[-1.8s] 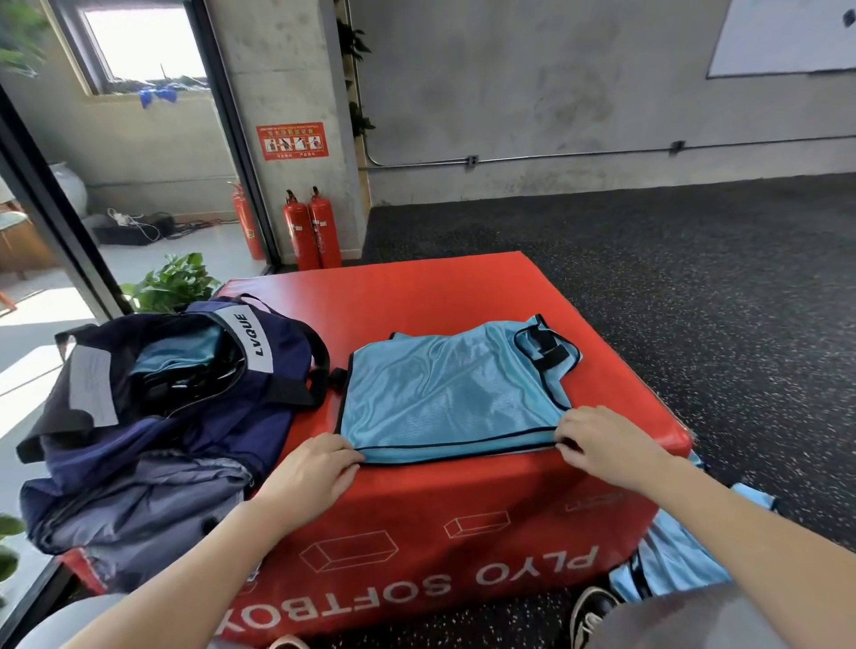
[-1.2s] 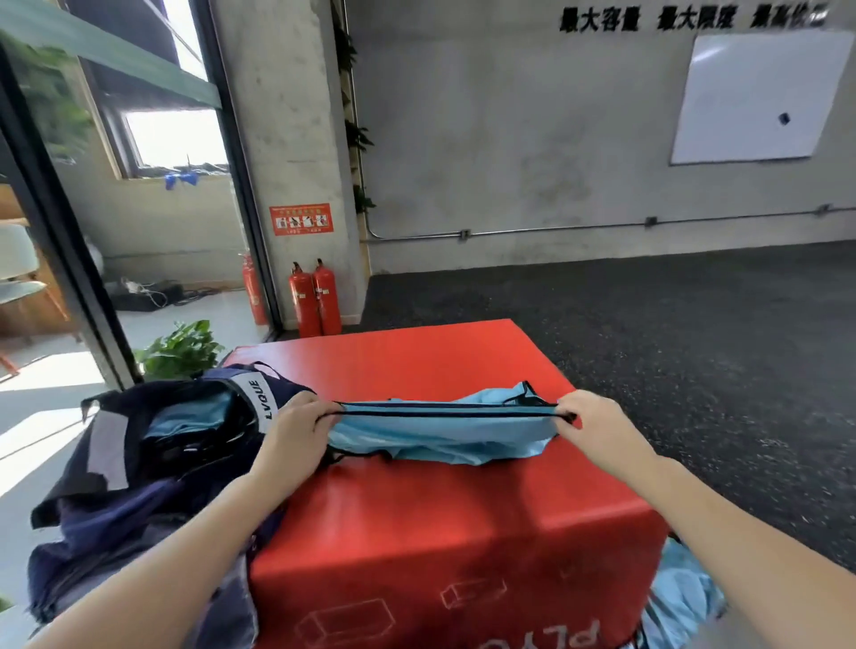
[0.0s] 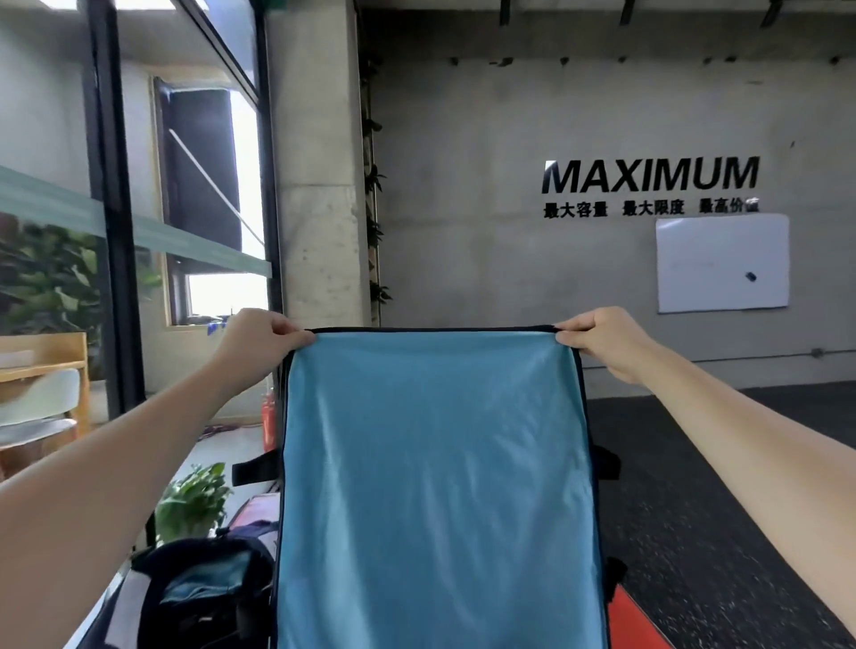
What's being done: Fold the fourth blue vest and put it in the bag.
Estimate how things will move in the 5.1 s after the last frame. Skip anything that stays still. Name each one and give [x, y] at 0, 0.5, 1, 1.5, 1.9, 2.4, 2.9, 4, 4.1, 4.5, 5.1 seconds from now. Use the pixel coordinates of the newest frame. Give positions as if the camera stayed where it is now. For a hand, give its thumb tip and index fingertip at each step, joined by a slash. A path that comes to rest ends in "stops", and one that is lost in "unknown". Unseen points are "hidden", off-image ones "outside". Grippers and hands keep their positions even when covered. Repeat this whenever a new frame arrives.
light blue vest with black trim: [439, 502] [440, 570] [440, 552] [435, 394] [438, 432] outside outside outside stops
left hand: [313, 336]/[304, 347] [331, 464]/[335, 455] [361, 460]/[357, 460] [361, 315]/[361, 314] [344, 424]/[349, 420] [345, 606]/[338, 606] [364, 611]/[382, 601] [402, 604]/[405, 610] [410, 598]/[405, 610] [408, 608]/[411, 611] [423, 603]/[421, 605]
right hand: [557, 341]/[551, 333] [530, 455]/[522, 450] [505, 455]/[510, 458] [512, 318]/[518, 324] [526, 409]/[530, 409] [586, 582]/[589, 586] [585, 607]/[578, 609] [603, 625]/[609, 634] [605, 626]/[613, 635] [612, 616]/[623, 635] [615, 643]/[625, 641]

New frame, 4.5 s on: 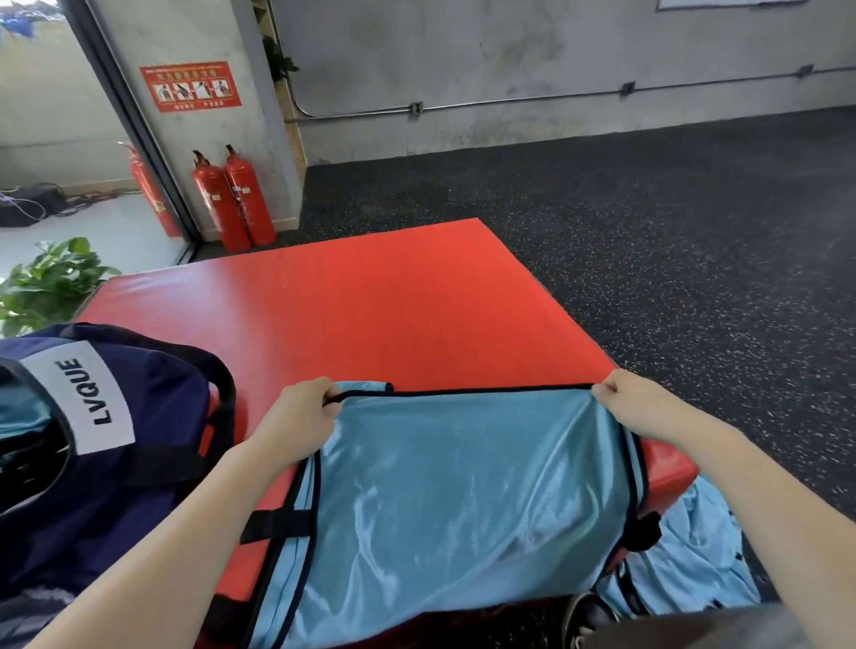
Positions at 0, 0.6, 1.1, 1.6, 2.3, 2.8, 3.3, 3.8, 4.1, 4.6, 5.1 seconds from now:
light blue vest with black trim: [457, 502] [459, 502] [449, 487] [419, 442] [414, 435] [411, 439] [421, 452] [426, 451] [424, 449] [428, 453] [421, 447]
left hand: [330, 402]/[335, 406] [352, 393]/[348, 397] [314, 374]/[316, 375] [264, 355]/[273, 342] [390, 481]/[374, 436] [287, 502]/[271, 463] [241, 580]/[227, 605] [243, 568]/[235, 576] [227, 576]/[225, 565] [206, 599]/[215, 600] [290, 576]/[245, 527]
right hand: [594, 385]/[603, 401] [594, 412]/[608, 411] [565, 363]/[565, 360] [502, 318]/[498, 305] [461, 448]/[472, 408] [507, 439]/[514, 403] [462, 505]/[466, 470] [342, 558]/[343, 497] [335, 553]/[331, 490] [339, 551]/[331, 489] [418, 506]/[419, 443]

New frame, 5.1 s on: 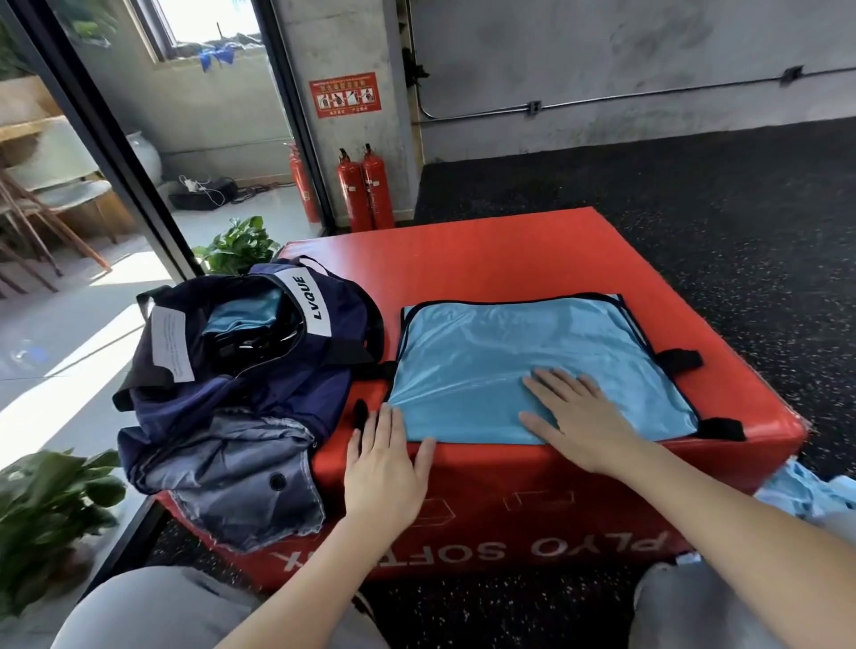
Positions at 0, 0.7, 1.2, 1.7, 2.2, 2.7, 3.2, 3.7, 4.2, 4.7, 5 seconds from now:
light blue vest with black trim: [531, 371] [529, 362] [550, 329] [533, 313] [528, 311] [507, 340] [491, 351] [492, 367] [493, 369] [510, 410] [508, 387]
left hand: [428, 437]/[394, 407] [438, 410]/[403, 400] [458, 307]/[432, 296] [461, 303]/[449, 289] [480, 392]/[475, 372] [414, 406]/[418, 387] [402, 417]/[409, 408] [410, 470]/[416, 442] [402, 430]/[403, 429] [408, 367]/[406, 370] [414, 334]/[408, 341]
right hand: [525, 413]/[526, 374] [621, 396]/[630, 373] [586, 386]/[587, 370] [530, 387]/[539, 382] [529, 403]/[525, 391] [435, 422]/[432, 414] [503, 411]/[511, 401] [589, 458]/[578, 431] [591, 419]/[593, 426] [580, 359]/[583, 365] [572, 324]/[572, 332]

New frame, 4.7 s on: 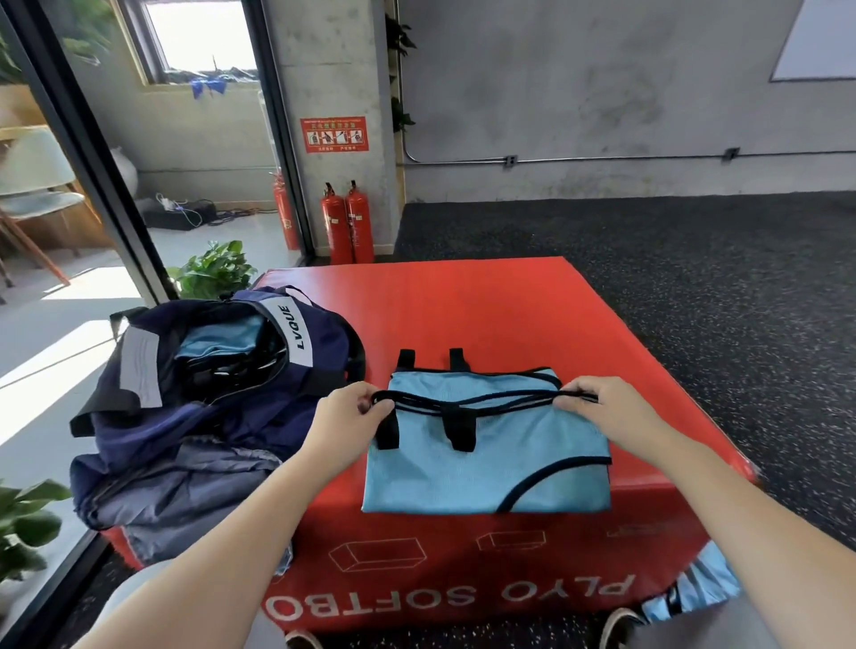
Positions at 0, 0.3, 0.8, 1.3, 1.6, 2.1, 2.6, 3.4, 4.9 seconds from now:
light blue vest with black trim: [487, 448] [485, 425] [483, 431] [477, 426] [475, 426] [478, 430] [486, 432] [481, 404] [480, 389]
left hand: [389, 402]/[387, 405] [395, 370]/[390, 377] [403, 379]/[395, 376] [414, 363]/[396, 352] [423, 370]/[398, 350] [426, 370]/[424, 361] [429, 370]/[424, 370] [523, 379]/[508, 358] [459, 453]/[447, 445]
right hand: [553, 400]/[556, 406] [545, 367]/[546, 374] [533, 373]/[539, 374] [454, 372]/[463, 364] [452, 349]/[460, 341] [468, 382]/[464, 348] [513, 378]/[505, 373] [528, 423]/[542, 420] [528, 446]/[533, 446]

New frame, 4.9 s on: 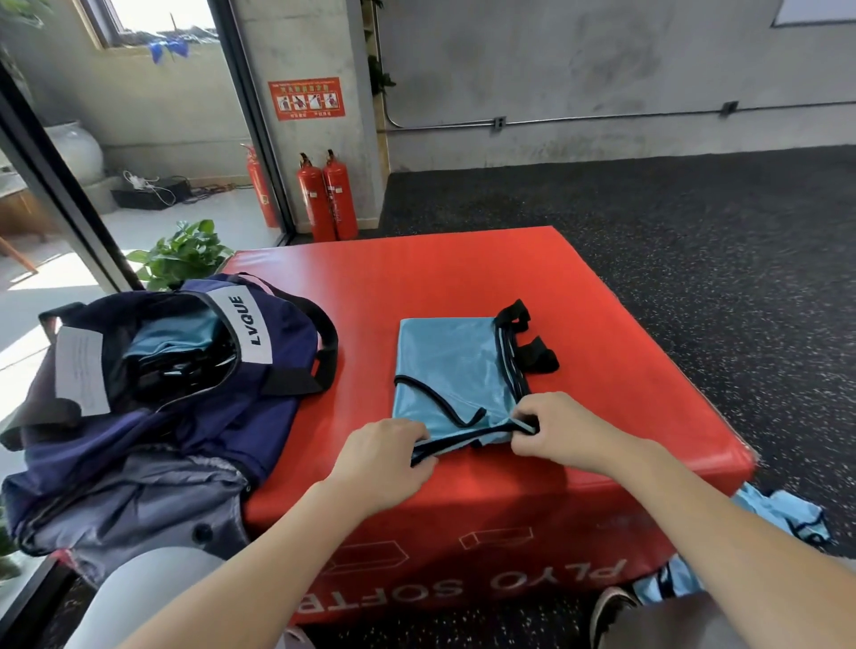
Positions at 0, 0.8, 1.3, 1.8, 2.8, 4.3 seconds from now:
light blue vest with black trim: [457, 381] [472, 393] [474, 395] [471, 395] [472, 390] [469, 355]
left hand: [436, 453]/[423, 443] [415, 361]/[397, 384] [414, 399]/[405, 369] [415, 384]/[418, 370] [427, 371]/[434, 364] [439, 398]/[437, 400]
right hand: [511, 443]/[517, 443] [504, 350]/[495, 353] [501, 352]/[500, 356] [496, 350]/[494, 356] [467, 400]/[492, 408] [461, 407]/[468, 404]

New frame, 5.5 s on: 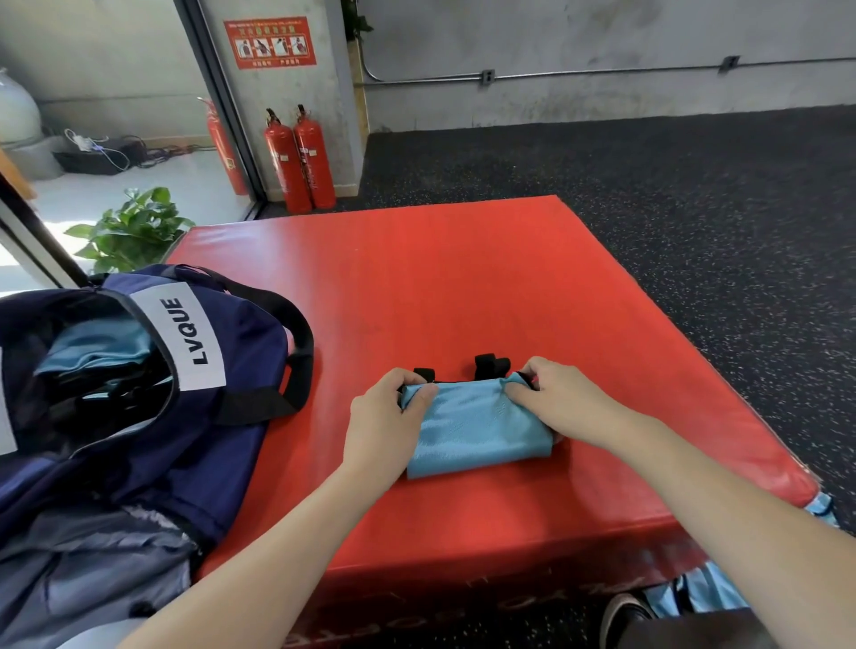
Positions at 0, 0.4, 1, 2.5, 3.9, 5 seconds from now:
light blue vest with black trim: [476, 423] [479, 422] [479, 439] [352, 412] [27, 342] [6, 378]
left hand: [433, 383]/[430, 390] [434, 391]/[445, 384] [446, 411]/[417, 440] [339, 415]/[322, 367] [33, 364]/outside [140, 393]/[146, 366]
right hand: [506, 384]/[521, 390] [505, 387]/[530, 399] [500, 395]/[532, 395] [416, 401]/[420, 355] [112, 338]/[125, 304] [192, 430]/[180, 399]

